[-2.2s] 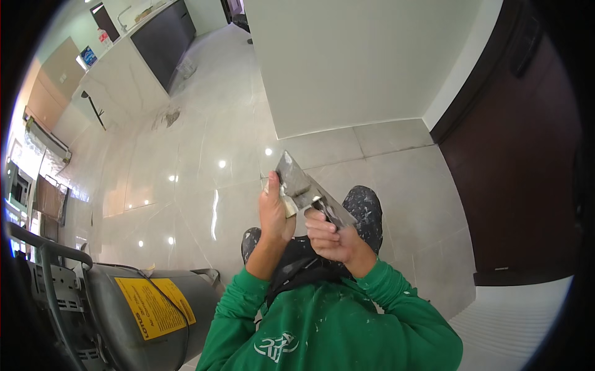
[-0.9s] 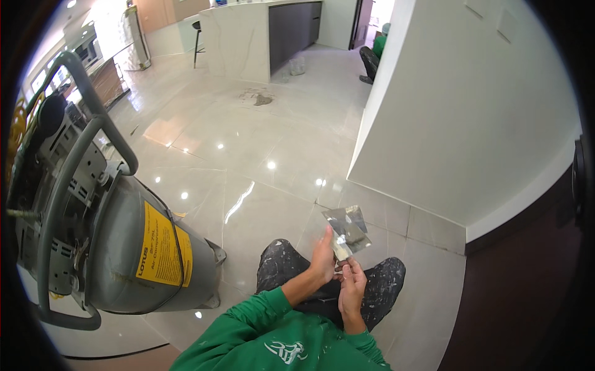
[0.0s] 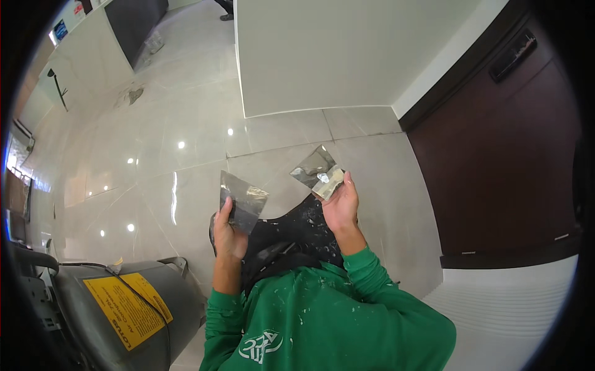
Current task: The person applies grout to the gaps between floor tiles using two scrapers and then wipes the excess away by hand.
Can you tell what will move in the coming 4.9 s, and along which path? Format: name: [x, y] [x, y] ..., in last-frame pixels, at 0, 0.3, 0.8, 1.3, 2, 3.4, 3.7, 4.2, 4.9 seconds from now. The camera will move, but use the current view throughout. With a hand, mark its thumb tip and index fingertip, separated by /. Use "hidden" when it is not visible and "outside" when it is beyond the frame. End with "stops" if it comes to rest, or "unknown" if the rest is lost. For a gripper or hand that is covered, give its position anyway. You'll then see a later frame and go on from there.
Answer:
metal scraper with cream taped grip: [319, 173] [319, 169] [317, 166] [304, 187] [323, 175] [327, 162] [260, 212] [360, 148] [331, 152]
wide metal scraper with dark grip: [241, 201] [267, 206] [272, 206] [280, 215] [228, 194] [238, 201] [216, 204] [256, 178] [170, 239]
left hand: [226, 199]/[232, 191] [241, 199]/[259, 191] [246, 192]/[265, 189] [259, 192]/[284, 186] [198, 202]/[216, 185] [219, 206]/[231, 189] [218, 228]/[206, 204] [237, 166]/[249, 163] [169, 233]/[172, 228]
right hand: [349, 172]/[330, 164] [356, 163]/[326, 154] [333, 178]/[328, 152] [319, 205]/[300, 206] [331, 174]/[317, 161] [335, 177]/[323, 161] [275, 190]/[261, 195] [364, 149]/[359, 145] [328, 152]/[333, 149]

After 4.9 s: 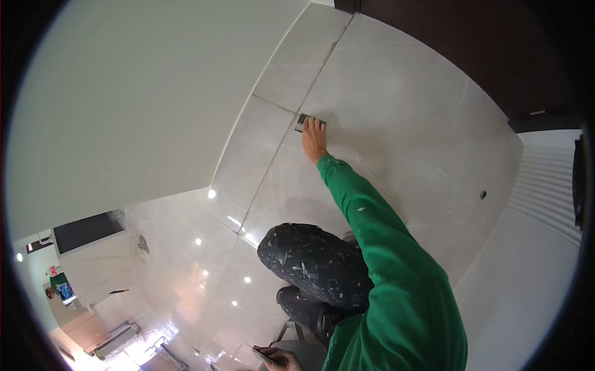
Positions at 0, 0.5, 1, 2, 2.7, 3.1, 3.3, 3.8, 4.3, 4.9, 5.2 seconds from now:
metal scraper with cream taped grip: [310, 124] [318, 132] [329, 140] [358, 156] [268, 328] [222, 326] [235, 365] [259, 305] [435, 186] [415, 195] [412, 192]
wide metal scraper with dark grip: [263, 356] [254, 349] [251, 347] [256, 345] [252, 311] [243, 341] outside [236, 320] [230, 331] [231, 326] [228, 322]
left hand: [259, 354]/[258, 348] [250, 350]/[248, 342] [248, 345]/[244, 338] [247, 340]/[245, 333] [225, 310]/[238, 295] [223, 352]/[227, 336] outside/[219, 370] [227, 330]/[225, 320] [227, 331]/[222, 320] [229, 328]/[224, 316] [227, 328]/[222, 315]
right hand: [307, 130]/[308, 120] [314, 137]/[316, 126] [330, 145]/[331, 134] [358, 163]/[359, 151] [285, 328]/[260, 332] [240, 325]/[216, 329] [230, 363]/[223, 356] [275, 301]/[251, 293] [436, 191]/[434, 186] [418, 204]/[416, 192] [411, 197]/[409, 186]

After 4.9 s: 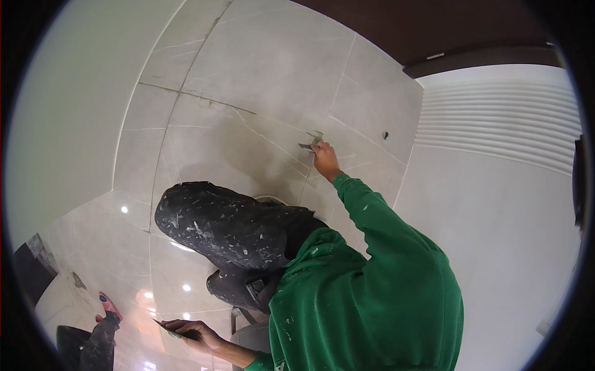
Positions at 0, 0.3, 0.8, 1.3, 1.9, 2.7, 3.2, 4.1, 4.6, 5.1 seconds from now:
metal scraper with cream taped grip: [311, 146] [306, 143] [276, 130] [258, 121] [237, 124] [156, 328] [187, 362] outside outside [146, 284]
wide metal scraper with dark grip: [174, 330] [168, 327] [176, 336] [175, 335] [186, 327] [200, 346] outside [214, 363] outside [201, 334]
left hand: [173, 333]/[162, 322] [171, 333]/[159, 321] [173, 337]/[161, 326] [171, 338]/[159, 326] [181, 333]/[172, 325] [189, 361]/[180, 343] outside outside/[193, 360] outside [197, 348]/[189, 334]
right hand: [316, 153]/[311, 143] [307, 148]/[303, 137] [280, 138]/[278, 126] [262, 131]/[260, 119] [234, 135]/[231, 126] [166, 314]/[152, 335] [190, 361]/[181, 356] [197, 358]/outside outside [133, 281]/[128, 278]

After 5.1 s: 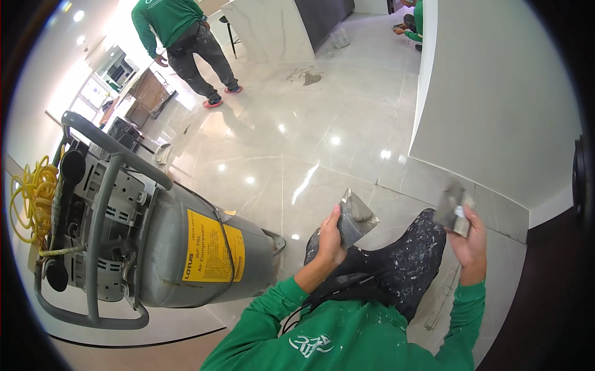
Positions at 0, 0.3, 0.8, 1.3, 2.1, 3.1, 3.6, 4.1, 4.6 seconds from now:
metal scraper with cream taped grip: [455, 210] [482, 238] [473, 232] [470, 219] [455, 271] [460, 251] [455, 273] [448, 286] [427, 320]
wide metal scraper with dark grip: [354, 219] [366, 232] [324, 219] [320, 228] [322, 225] [319, 213] [190, 111] [241, 153] [279, 120]
left hand: [339, 207]/[351, 205] [364, 214]/[370, 216] [319, 209]/[327, 211] [316, 219]/[324, 218] [317, 216]/[327, 214] [305, 203]/[313, 203] [178, 115]/[186, 106] [233, 147]/[240, 142] [275, 123]/[283, 120]
right hand: [468, 207]/[459, 198] [486, 241]/[484, 239] [475, 234]/[473, 231] [473, 221]/[469, 219] [460, 275]/[457, 268] [462, 256]/[461, 250] [453, 271]/[454, 268] [444, 292]/[445, 281] [422, 329]/[426, 319]

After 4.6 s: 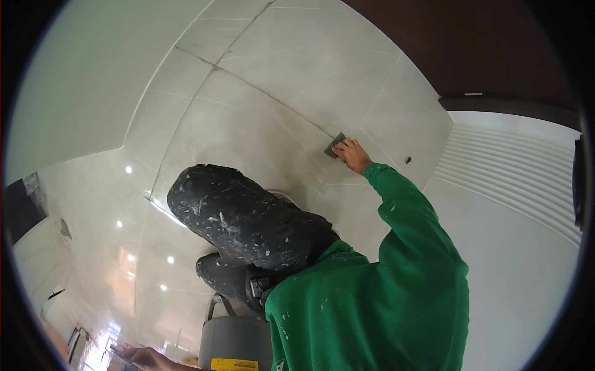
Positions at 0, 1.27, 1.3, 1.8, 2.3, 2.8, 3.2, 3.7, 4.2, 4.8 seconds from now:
metal scraper with cream taped grip: [337, 147] [262, 144] [242, 174] [177, 304] [159, 276] [157, 277] [165, 324] [146, 340] [180, 339] outside
wide metal scraper with dark grip: [123, 355] [189, 282] [194, 281] [199, 313] [191, 319] [175, 325] [164, 343] [190, 336] [189, 332] outside
left hand: [127, 359]/[120, 351] [164, 299]/[169, 281] [168, 295]/[174, 275] [182, 321]/[183, 305] [178, 329]/[177, 312] [176, 342]/[166, 325] [179, 363]/[166, 344] [182, 349]/[183, 332] [171, 340]/[169, 321] outside
right hand: [347, 156]/[335, 149] [292, 155]/[281, 149] [273, 187]/[258, 179] [204, 299]/[182, 312] [149, 267]/[149, 269] [148, 268]/[152, 270] [156, 317]/[158, 315] [151, 342]/[141, 337] [203, 331]/[197, 346] outside

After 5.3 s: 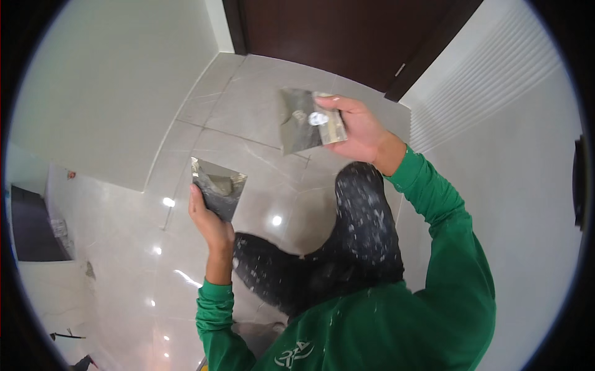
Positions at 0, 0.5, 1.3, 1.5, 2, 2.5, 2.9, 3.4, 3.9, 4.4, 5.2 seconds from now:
metal scraper with cream taped grip: [311, 121] [317, 154] [310, 133] [311, 128] [309, 118] [320, 107] [328, 104] [305, 122] [285, 168] [254, 150] [251, 124]
wide metal scraper with dark grip: [218, 187] [229, 180] [231, 201] [230, 200] [235, 201] [235, 201] [234, 202] [236, 200] [240, 198] [244, 159] [234, 135]
left hand: [199, 183]/[211, 174] [218, 175]/[225, 174] [219, 200]/[224, 197] [218, 198]/[223, 194] [221, 198]/[229, 195] [221, 199]/[230, 196] [221, 200]/[230, 196] [222, 199]/[230, 194] [226, 197]/[234, 193] [229, 154]/[242, 148] [236, 146]/[227, 135]
right hand: [325, 103]/[313, 105] [327, 157]/[318, 157] [320, 135]/[310, 135] [320, 132]/[311, 133] [320, 119]/[309, 119] [330, 105]/[317, 107] [336, 103]/[325, 103] [311, 126]/[309, 122] [291, 169]/[287, 165] [275, 155]/[250, 151] [253, 114]/[244, 121]

